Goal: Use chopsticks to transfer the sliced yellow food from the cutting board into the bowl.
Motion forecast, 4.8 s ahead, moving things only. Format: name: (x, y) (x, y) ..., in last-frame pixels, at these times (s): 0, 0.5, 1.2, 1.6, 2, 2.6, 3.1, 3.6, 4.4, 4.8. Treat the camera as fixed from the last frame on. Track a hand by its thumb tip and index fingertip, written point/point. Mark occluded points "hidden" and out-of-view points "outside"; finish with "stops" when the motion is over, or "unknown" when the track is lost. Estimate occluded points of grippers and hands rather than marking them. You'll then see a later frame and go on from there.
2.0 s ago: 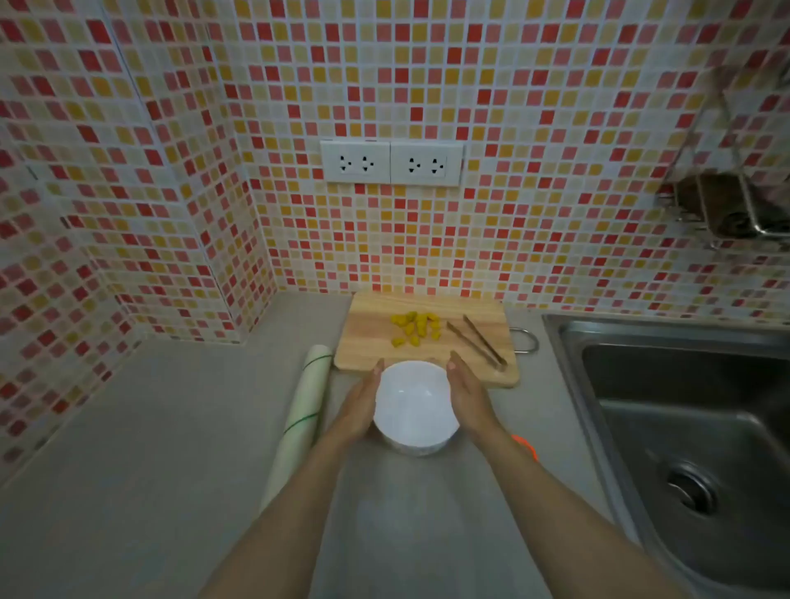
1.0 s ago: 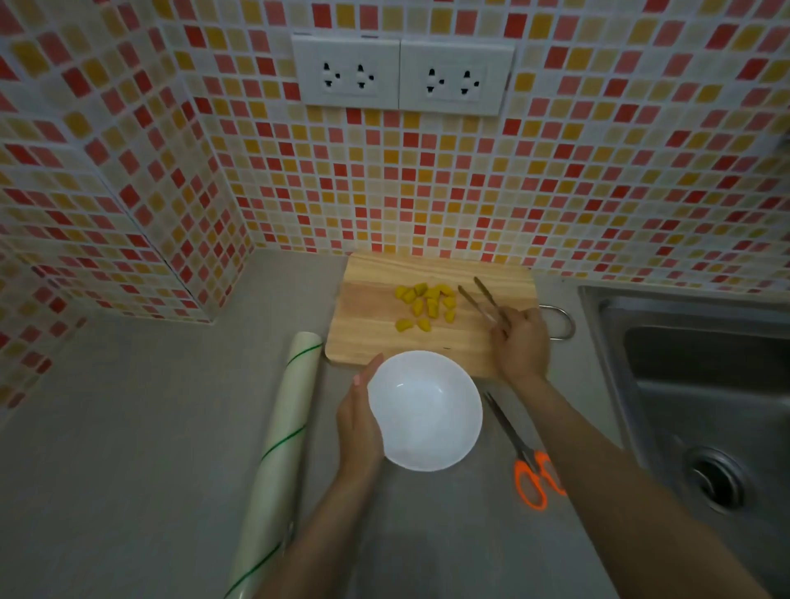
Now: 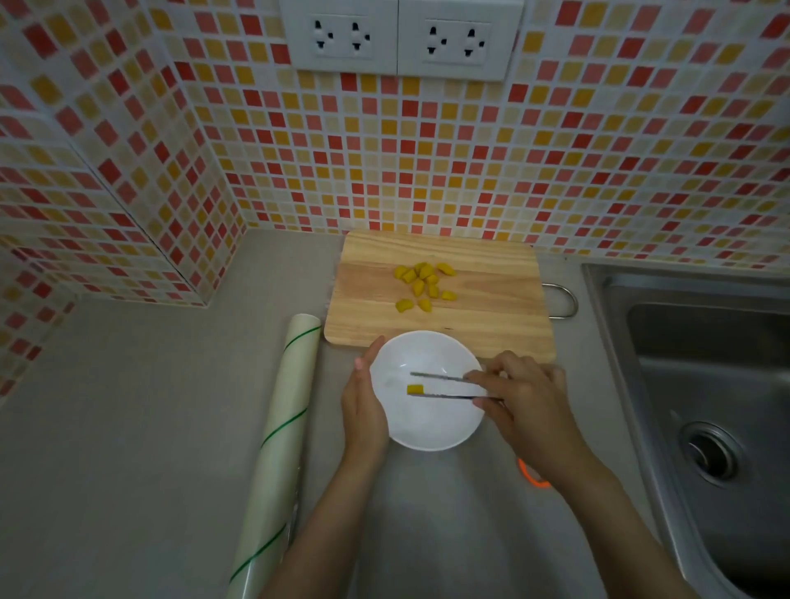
metal tongs: (457, 388) (471, 302) (463, 354) (443, 309) (459, 332) (464, 282) (462, 290) (472, 354) (459, 279) (464, 291)
yellow food piece: (415, 389) (415, 408) stops
yellow food piece: (447, 295) (448, 293) (406, 399) stops
yellow food piece: (433, 291) (433, 289) (433, 423) stops
yellow food piece: (404, 305) (404, 305) (404, 305) (404, 305) (409, 321) (389, 399) stops
yellow food piece: (425, 304) (425, 304) (425, 304) (417, 308) (426, 325) (438, 396) stops
yellow food piece: hidden hidden hidden hidden hidden hidden (434, 274) (437, 345) (449, 393) (449, 393)
right hand: (477, 401)/(465, 377) (477, 313)/(475, 296) (477, 371)/(466, 337) (446, 320)/(443, 301) (464, 341)/(458, 323) (466, 293)/(467, 275) (461, 297)/(462, 284) (483, 368)/(478, 339) (463, 288)/(462, 276) (473, 301)/(470, 287)

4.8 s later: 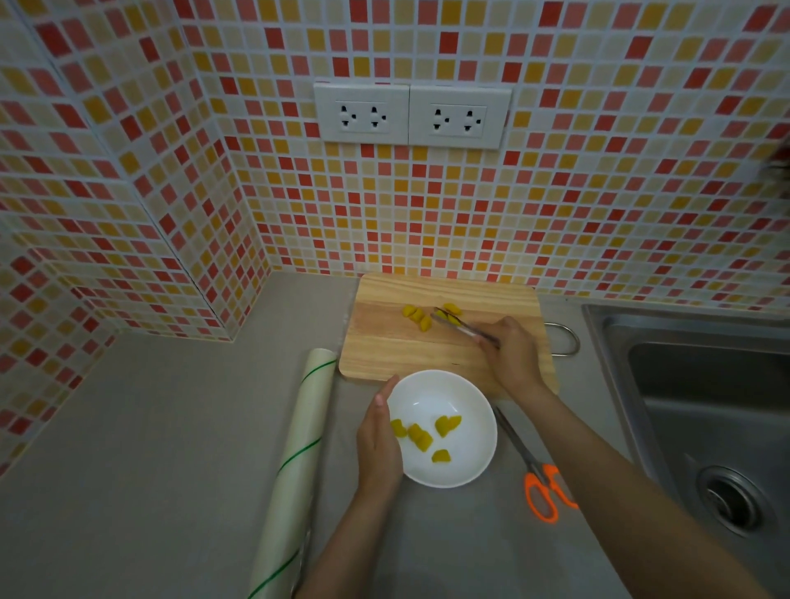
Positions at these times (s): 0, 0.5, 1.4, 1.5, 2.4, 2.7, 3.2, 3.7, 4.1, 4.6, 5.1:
white bowl: (441, 429) (448, 461) (449, 431) (449, 444) (432, 454) (424, 432) (423, 456) (434, 499) (429, 477) (412, 436) (426, 473)
metal tongs: (469, 329) (472, 375) (485, 333) (487, 352) (468, 336) (444, 326) (477, 359) (487, 409) (470, 343) (432, 318) (464, 380)
yellow food piece: (452, 309) (452, 309) (454, 313) (450, 328) (452, 414) stops
yellow food piece: (409, 310) (409, 310) (409, 310) (409, 310) (409, 310) (409, 310) (409, 310) (409, 310) (409, 310) (407, 309) (423, 360)
yellow food piece: (438, 314) (410, 415) stops
yellow food piece: (452, 320) (436, 411) stops
yellow food piece: (417, 316) (417, 316) (417, 316) (417, 316) (417, 316) (417, 316) (440, 336) (432, 430) stops
yellow food piece: (425, 324) (425, 324) (425, 324) (425, 324) (425, 324) (425, 319) (449, 340) (461, 475) stops
right hand: (477, 338)/(475, 324) (485, 390)/(478, 362) (493, 342)/(489, 332) (496, 362)/(492, 348) (474, 348)/(477, 328) (454, 332)/(452, 324) (486, 367)/(482, 352) (502, 422)/(493, 391) (475, 353)/(474, 337) (442, 319)/(439, 313) (475, 391)/(469, 370)

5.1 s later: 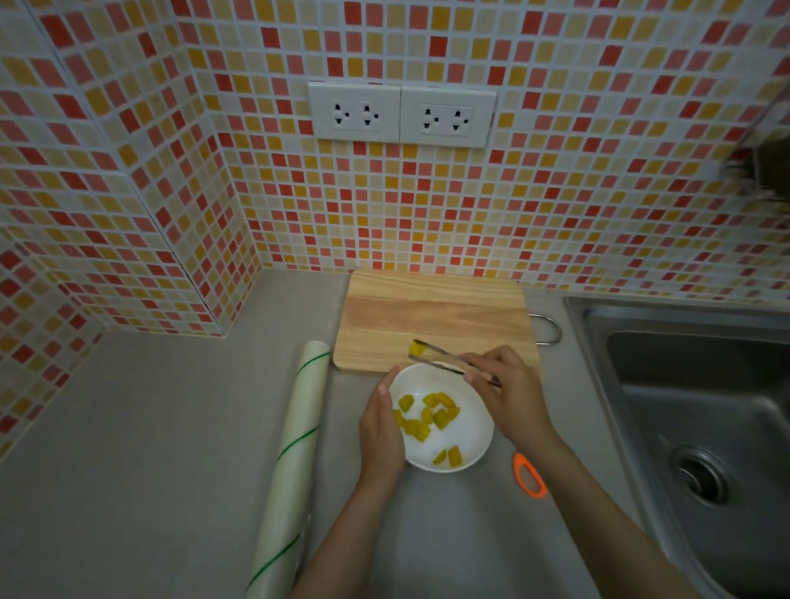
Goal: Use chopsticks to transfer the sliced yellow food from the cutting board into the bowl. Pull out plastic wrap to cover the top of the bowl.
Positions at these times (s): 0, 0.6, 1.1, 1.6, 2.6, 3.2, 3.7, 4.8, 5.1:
white bowl: (441, 416) (448, 425) (452, 425) (452, 435) stops
metal tongs: (458, 363) (507, 379) (507, 346) (540, 386) stops
roll of plastic wrap: (293, 462) (293, 462) (293, 462) (299, 470) (344, 419) (399, 376) (405, 385) (384, 399) (385, 391)
yellow food piece: (416, 348) (438, 439) stops
left hand: (378, 385)/(399, 366) (376, 387)/(396, 366) (379, 387)/(398, 368) (284, 358)/(302, 340) (320, 398)/(378, 416) (391, 360)/(385, 320) (410, 371)/(399, 321) (389, 383)/(393, 338) (396, 381)/(382, 327)
right hand: (467, 376)/(461, 357) (516, 395)/(513, 368) (504, 356)/(512, 352) (461, 336)/(484, 306) (362, 409)/(368, 374) (430, 392)/(425, 398) (456, 345)/(428, 361) (450, 315)/(449, 326) (469, 304)/(470, 318)

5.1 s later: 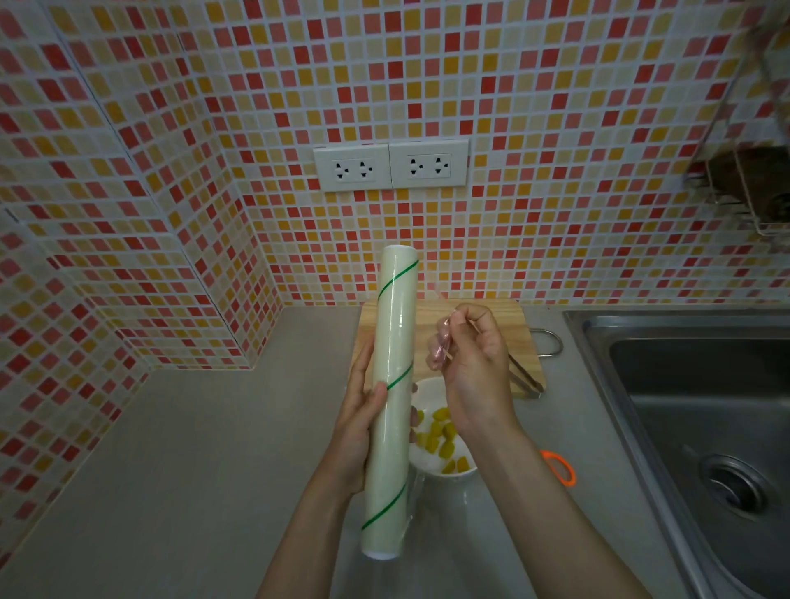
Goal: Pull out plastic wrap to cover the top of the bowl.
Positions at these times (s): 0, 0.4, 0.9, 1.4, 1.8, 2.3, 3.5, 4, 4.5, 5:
roll of plastic wrap: (391, 401) (401, 412) (395, 423) (386, 414) (383, 421) (358, 438) (367, 453) stops
left hand: (395, 384)/(382, 341) (430, 397)/(396, 331) (419, 382)/(388, 328) (405, 382)/(396, 348) (389, 369)/(393, 353) (384, 380)/(348, 340) (382, 402)/(360, 368) stops
right hand: (450, 312)/(448, 322) (482, 311)/(473, 321) (498, 314)/(495, 323) (514, 311)/(515, 315) (529, 331)/(528, 333) (528, 360)/(527, 363) (490, 392)/(494, 403) (485, 392)/(488, 399) (461, 356)/(443, 356) (454, 352)/(434, 384)

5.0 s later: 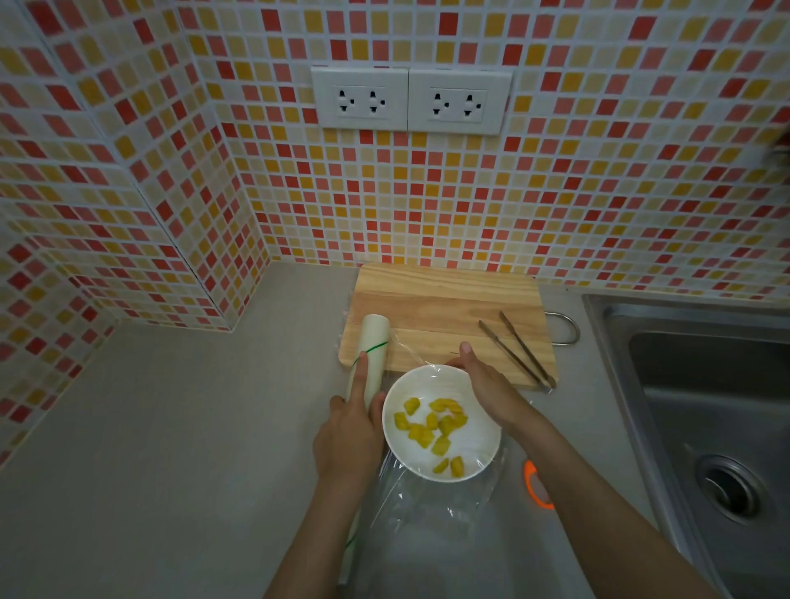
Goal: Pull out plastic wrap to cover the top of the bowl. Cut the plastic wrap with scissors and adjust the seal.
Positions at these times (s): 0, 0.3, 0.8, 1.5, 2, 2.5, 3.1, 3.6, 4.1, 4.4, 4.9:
white bowl: (442, 422) (442, 424) (446, 429) (442, 418) (442, 419) (438, 423) (437, 427) (413, 434) stops
roll of plastic wrap: (362, 440) (360, 441) (362, 443) (364, 441) (364, 440) (354, 443) (328, 434) (331, 431) (334, 433) (334, 431) (331, 427)
orange-handled scissors: (535, 475) (535, 475) (535, 475) (535, 475) (535, 475) (535, 475) (535, 475) (534, 477) (558, 539) (551, 587) outside
left hand: (378, 388)/(358, 350) (380, 387)/(360, 350) (383, 391)/(364, 353) (385, 390)/(367, 352) (384, 388)/(364, 351) (359, 388)/(355, 350) (348, 399)/(308, 362) (347, 389)/(325, 361) (344, 395)/(328, 371) stops
right hand: (462, 338)/(436, 370) (496, 348)/(456, 363) (512, 437)/(510, 412) (508, 418)/(484, 397) (498, 363)/(470, 358) (487, 379)/(461, 378) (488, 381)/(464, 375) (541, 433)/(537, 419) (549, 519)/(564, 519) (551, 582)/(555, 558) outside

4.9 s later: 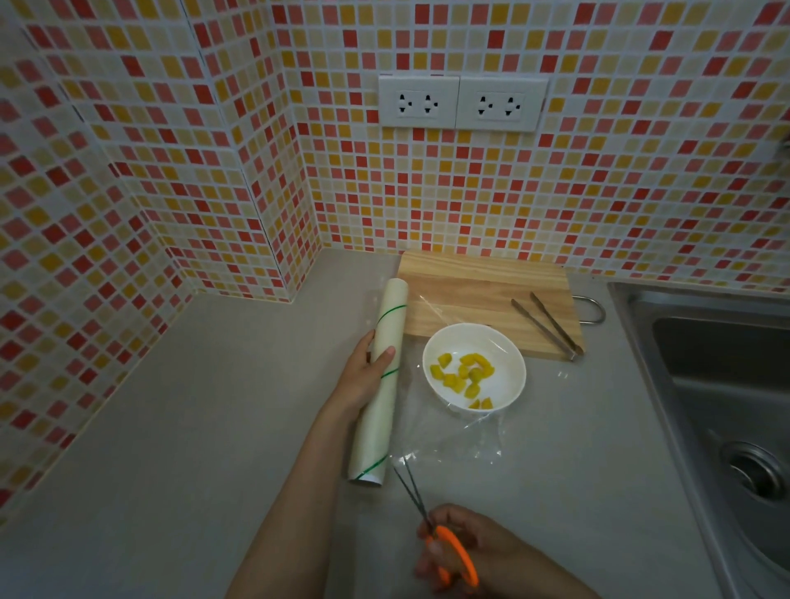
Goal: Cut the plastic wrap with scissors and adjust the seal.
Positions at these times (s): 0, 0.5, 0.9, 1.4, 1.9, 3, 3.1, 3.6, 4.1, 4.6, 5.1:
roll of plastic wrap: (381, 379) (377, 381) (375, 382) (374, 382) (368, 382) (362, 380) (361, 380) (357, 376) (347, 377) (341, 379) (314, 386)
orange-handled scissors: (430, 525) (421, 511) (404, 457) (399, 436) (388, 415) (386, 365) (385, 358) (385, 337) (378, 310) (377, 294) (388, 276)
left hand: (394, 348)/(378, 330) (386, 347)/(369, 331) (385, 349)/(369, 332) (383, 347)/(369, 330) (377, 348)/(366, 330) (370, 346)/(366, 328) (369, 347)/(366, 329) (365, 344)/(363, 323) (356, 344)/(354, 320) (347, 346)/(345, 322) (320, 353)/(319, 327)
right hand: (414, 555)/(418, 541) (405, 536)/(412, 542) (382, 467)/(399, 477) (376, 434)/(393, 454) (367, 407)/(384, 435) (373, 347)/(382, 382) (375, 342)/(380, 378) (376, 316)/(380, 354) (385, 289)/(379, 334) (387, 274)/(377, 316) (394, 262)/(391, 292)

